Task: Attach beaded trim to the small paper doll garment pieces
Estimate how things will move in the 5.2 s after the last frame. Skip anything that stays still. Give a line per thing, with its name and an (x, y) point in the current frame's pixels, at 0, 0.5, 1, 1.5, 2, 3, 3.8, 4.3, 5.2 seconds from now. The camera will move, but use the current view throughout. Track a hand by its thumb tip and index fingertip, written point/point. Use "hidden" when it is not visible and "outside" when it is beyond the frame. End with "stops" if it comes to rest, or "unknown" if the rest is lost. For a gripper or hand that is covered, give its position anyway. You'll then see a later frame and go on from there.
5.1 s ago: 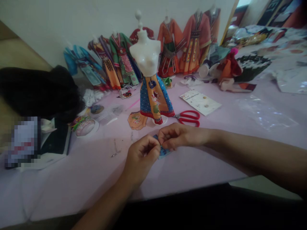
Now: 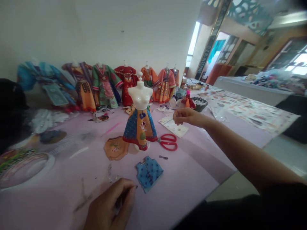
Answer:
right hand: (173, 121)/(176, 121) (177, 124)/(177, 125) (175, 134)/(179, 137) (59, 154)/(80, 151) (82, 139)/(90, 140) (85, 141)/(89, 139) stops

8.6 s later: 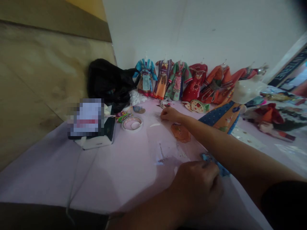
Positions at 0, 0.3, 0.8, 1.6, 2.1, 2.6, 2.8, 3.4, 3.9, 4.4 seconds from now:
tiny gold bead: hidden hidden hidden hidden hidden hidden (162, 109) (200, 128) (211, 156) (213, 158)
left hand: (217, 181)/(215, 186) (217, 181)/(217, 185) (217, 181)/(216, 186) (217, 181)/(216, 186) (217, 180)/(216, 186) (217, 181)/(216, 185) (216, 181)/(215, 186) (210, 166)/(211, 173) (207, 156)/(207, 164) (208, 158)/(209, 163)
right hand: (159, 118)/(160, 115) (158, 116)/(160, 115) (158, 118)/(159, 117) (159, 117)/(160, 115) (159, 117)/(160, 114) (158, 115)/(160, 113) (159, 109)/(160, 109) (201, 127)/(200, 133) (216, 159)/(212, 157) (217, 161)/(215, 159)

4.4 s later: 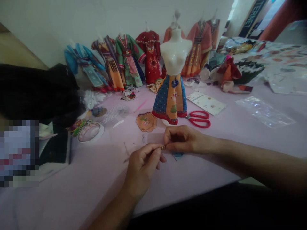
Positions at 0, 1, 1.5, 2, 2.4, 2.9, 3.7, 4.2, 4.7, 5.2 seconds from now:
left hand: (161, 149)/(166, 152) (162, 149)/(163, 152) (161, 149)/(161, 155) (161, 150)/(161, 156) (163, 149)/(163, 156) (162, 149)/(162, 156) (162, 148)/(162, 154) (165, 152)/(163, 156) (162, 154)/(162, 159) (162, 153)/(162, 159)
right hand: (165, 151)/(169, 146) (167, 149)/(169, 148) (167, 151)/(166, 151) (166, 153)/(167, 152) (167, 153)/(169, 154) (166, 152)/(166, 151) (166, 151)/(169, 152) (166, 154)/(168, 154) stops

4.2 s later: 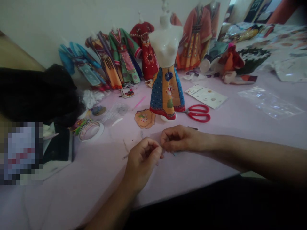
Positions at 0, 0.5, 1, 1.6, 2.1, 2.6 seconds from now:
left hand: (161, 148)/(160, 152) (159, 150)/(159, 154) (159, 149)/(159, 155) (160, 150)/(159, 154) (158, 153)/(160, 158) (154, 144)/(153, 149)
right hand: (163, 150)/(165, 149) (162, 151)/(165, 150) (162, 152)/(164, 149) (163, 151)/(165, 150) (166, 153)/(167, 152) (165, 164)/(169, 161)

